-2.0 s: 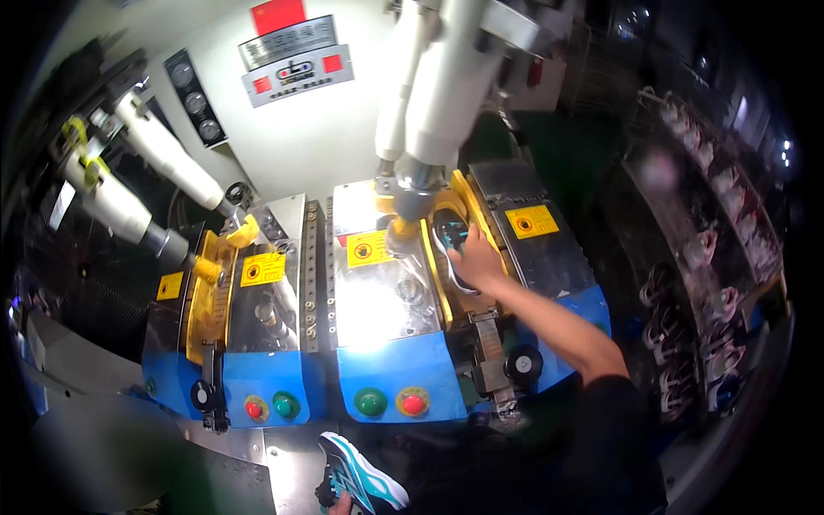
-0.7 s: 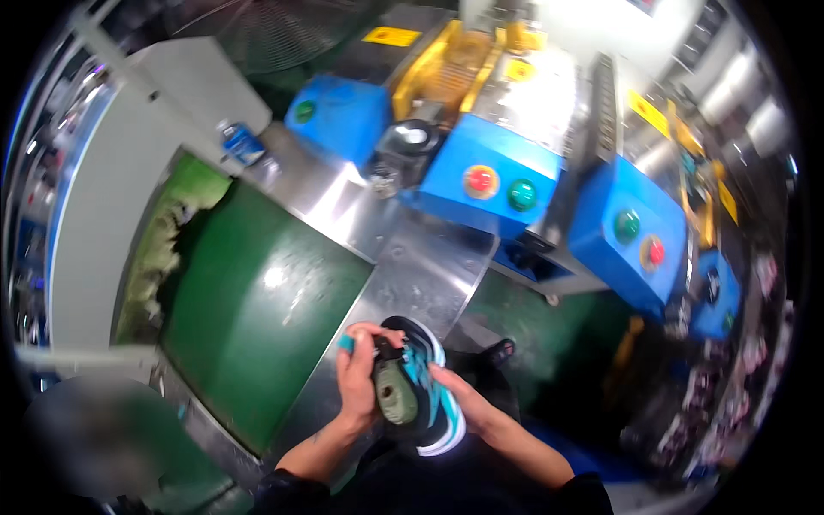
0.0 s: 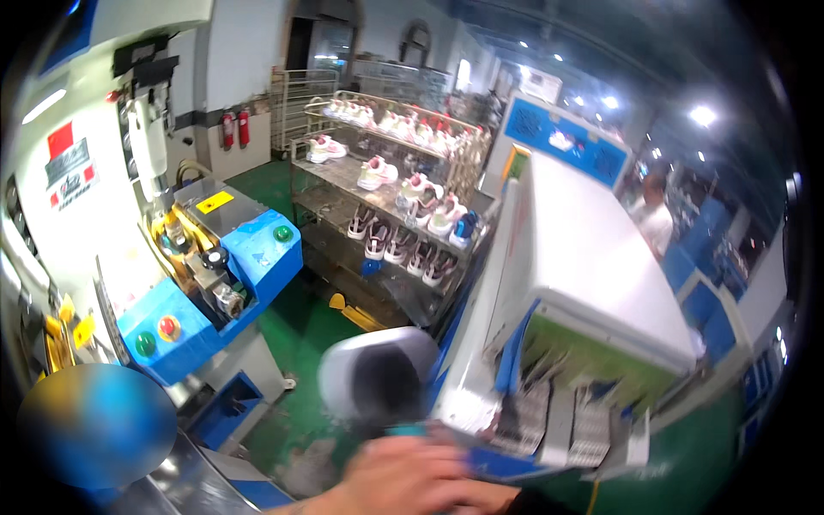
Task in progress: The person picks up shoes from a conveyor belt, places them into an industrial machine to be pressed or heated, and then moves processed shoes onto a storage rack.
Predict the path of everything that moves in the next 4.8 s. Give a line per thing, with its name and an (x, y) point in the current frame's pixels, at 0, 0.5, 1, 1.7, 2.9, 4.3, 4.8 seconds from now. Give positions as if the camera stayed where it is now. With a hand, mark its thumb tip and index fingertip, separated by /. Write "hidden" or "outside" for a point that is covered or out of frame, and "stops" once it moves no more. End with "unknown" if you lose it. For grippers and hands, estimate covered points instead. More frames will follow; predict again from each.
black and teal sneaker: (384, 384) (653, 278) hidden hidden hidden hidden hidden
left hand: (458, 503)/(465, 484) (478, 450)/(482, 442) (383, 482)/(377, 472) unknown
right hand: (412, 461)/(421, 430) (647, 291)/(667, 275) outside unknown

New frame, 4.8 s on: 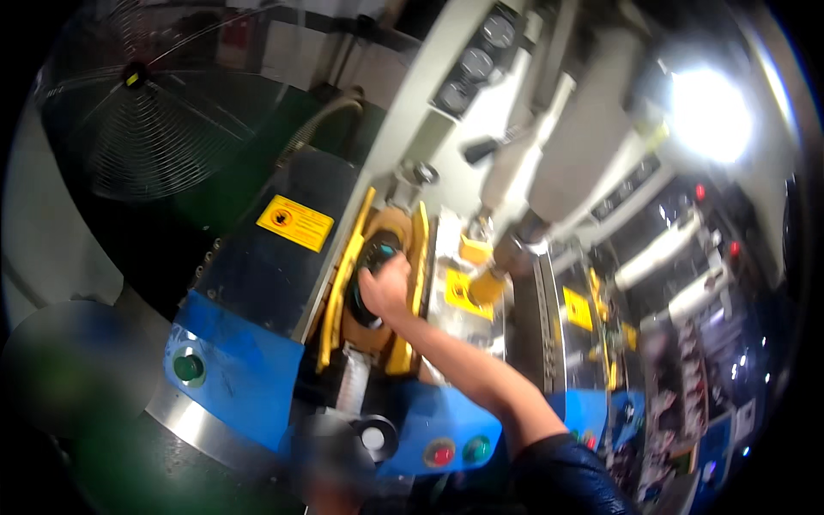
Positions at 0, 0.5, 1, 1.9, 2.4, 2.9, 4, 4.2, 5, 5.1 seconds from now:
black and teal sneaker: hidden hidden (544, 341) (544, 341) (544, 341) (544, 341) (544, 341) (544, 341) (546, 505) outside
black and teal sneaker: (376, 273) (416, 301) (416, 301) hidden hidden hidden hidden hidden hidden hidden
black and teal sneaker: hidden hidden hidden hidden hidden outside (605, 488) (627, 475) (613, 404) (598, 384)
left hand: (351, 491)/(336, 479) (353, 475)/(341, 465) outside unknown
right hand: (365, 270)/(391, 257) (468, 459)/(493, 419) outside unknown

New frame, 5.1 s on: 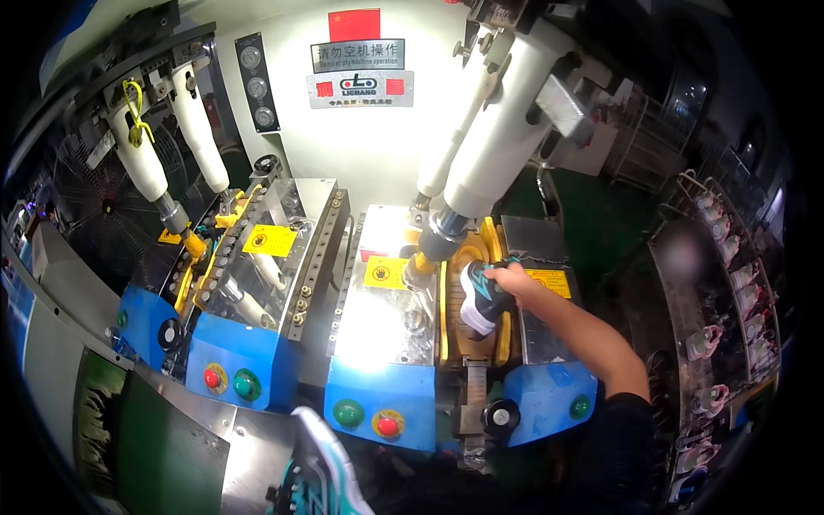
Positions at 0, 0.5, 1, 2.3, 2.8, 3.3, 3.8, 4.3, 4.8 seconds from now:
black and teal sneaker: (322, 474) (285, 482) (311, 483) outside hidden hidden hidden hidden hidden
black and teal sneaker: (484, 296) (457, 291) (463, 309) hidden hidden hidden hidden hidden hidden
left hand: (319, 511)/(306, 474) outside (298, 503)/(292, 492) (202, 499)/(218, 502) outside unknown
right hand: (486, 272)/(492, 274) (451, 297)/(471, 280) (380, 367)/(391, 329) outside unknown

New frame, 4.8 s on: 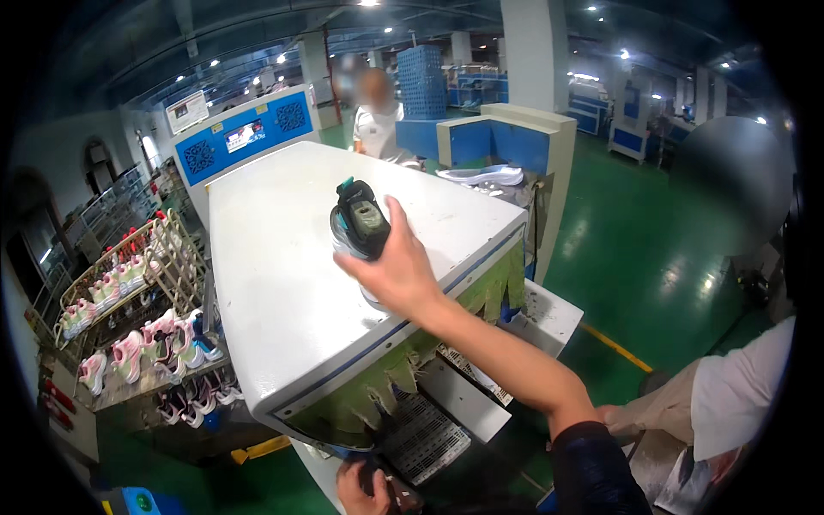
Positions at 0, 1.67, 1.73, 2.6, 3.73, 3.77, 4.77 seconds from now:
black and teal sneaker: hidden (544, 416) (557, 418) (396, 361) (294, 355) stops
black and pink sneaker: hidden hidden hidden (257, 304) (273, 445) (273, 447) (233, 497)
black and pink sneaker: hidden hidden hidden (133, 323) (133, 323) (133, 323) (233, 266)
left hand: (384, 478)/(368, 465) (431, 493)/(427, 491) (442, 490)/(438, 489) (370, 510)/(356, 507) (207, 444)/(234, 393) (208, 443)/(234, 393) (207, 507)/(214, 487)
right hand: (352, 251)/(392, 195) (542, 369)/(553, 358) (568, 376)/(576, 365) (491, 321)/(511, 293) outside/(240, 426) outside/(239, 437) (282, 248)/(294, 218)

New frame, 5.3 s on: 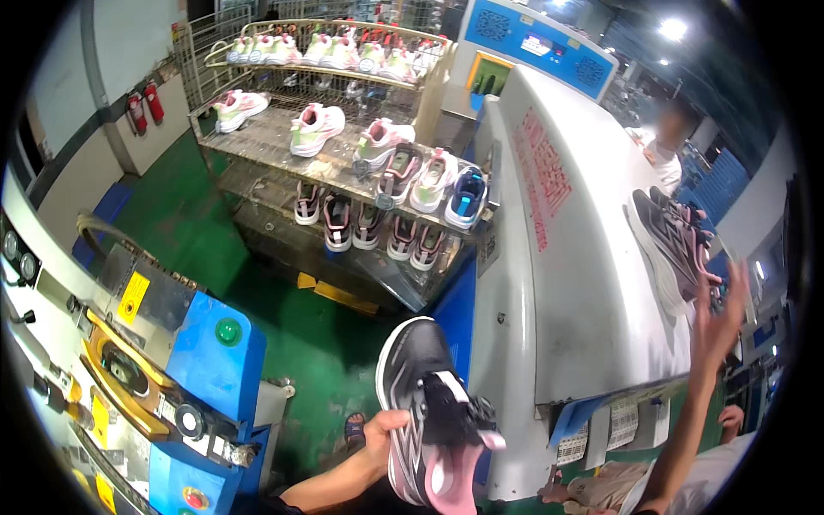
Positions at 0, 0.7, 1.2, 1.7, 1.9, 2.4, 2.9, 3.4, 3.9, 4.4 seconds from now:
black and pink sneaker: (431, 418) (340, 305) (348, 294) (343, 314) (345, 326) (346, 331) (344, 340) (335, 331) stops
black and pink sneaker: (337, 221) (337, 221) (337, 221) (337, 221) (337, 221) (337, 221) (337, 221) (337, 221) (334, 216) (336, 239)
left hand: (394, 417)/(442, 405) (329, 310)/(353, 307) (343, 309)/(358, 309) (328, 325)/(351, 321) (328, 333)/(350, 329) (333, 339)/(353, 337) (337, 349)/(355, 345) (324, 344)/(342, 335) (325, 341)/(342, 335) (316, 339)/(338, 332)
right hand: (709, 289)/(730, 271) (404, 284)/(408, 278) (402, 180)/(407, 168) (414, 291)/(419, 283) (421, 275)/(437, 266) (419, 248)/(440, 237) (394, 251)/(406, 235) (383, 255)/(392, 240) (324, 234)/(340, 220) (334, 264)/(345, 257)

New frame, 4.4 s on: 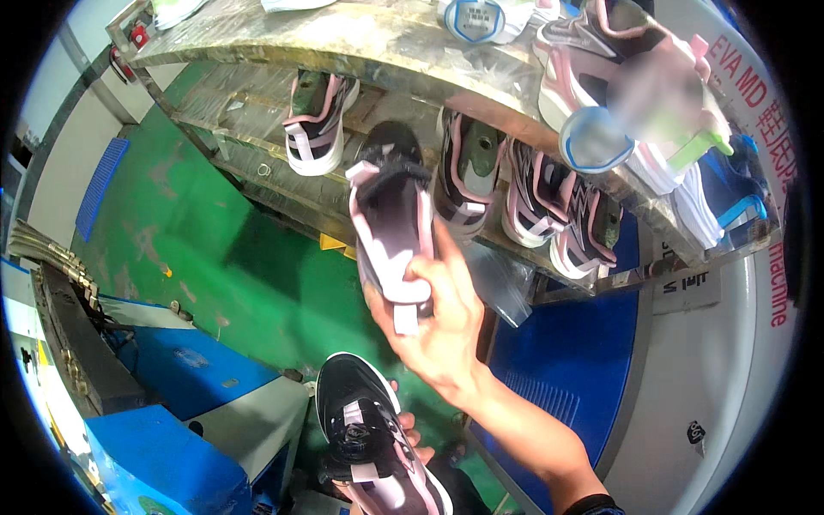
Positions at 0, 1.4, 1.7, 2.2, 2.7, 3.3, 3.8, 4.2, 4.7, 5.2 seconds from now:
black and pink sneaker: (373, 440) hidden outside hidden hidden hidden hidden hidden hidden hidden
black and pink sneaker: hidden hidden hidden hidden hidden hidden hidden (640, 495) (482, 409) (471, 410)
black and pink sneaker: (391, 225) hidden outside hidden hidden hidden hidden hidden hidden hidden
black and pink sneaker with green last: (469, 170) (469, 170) (469, 170) (469, 170) (469, 170) (469, 170) (469, 170) (469, 170) (469, 170) (498, 167)

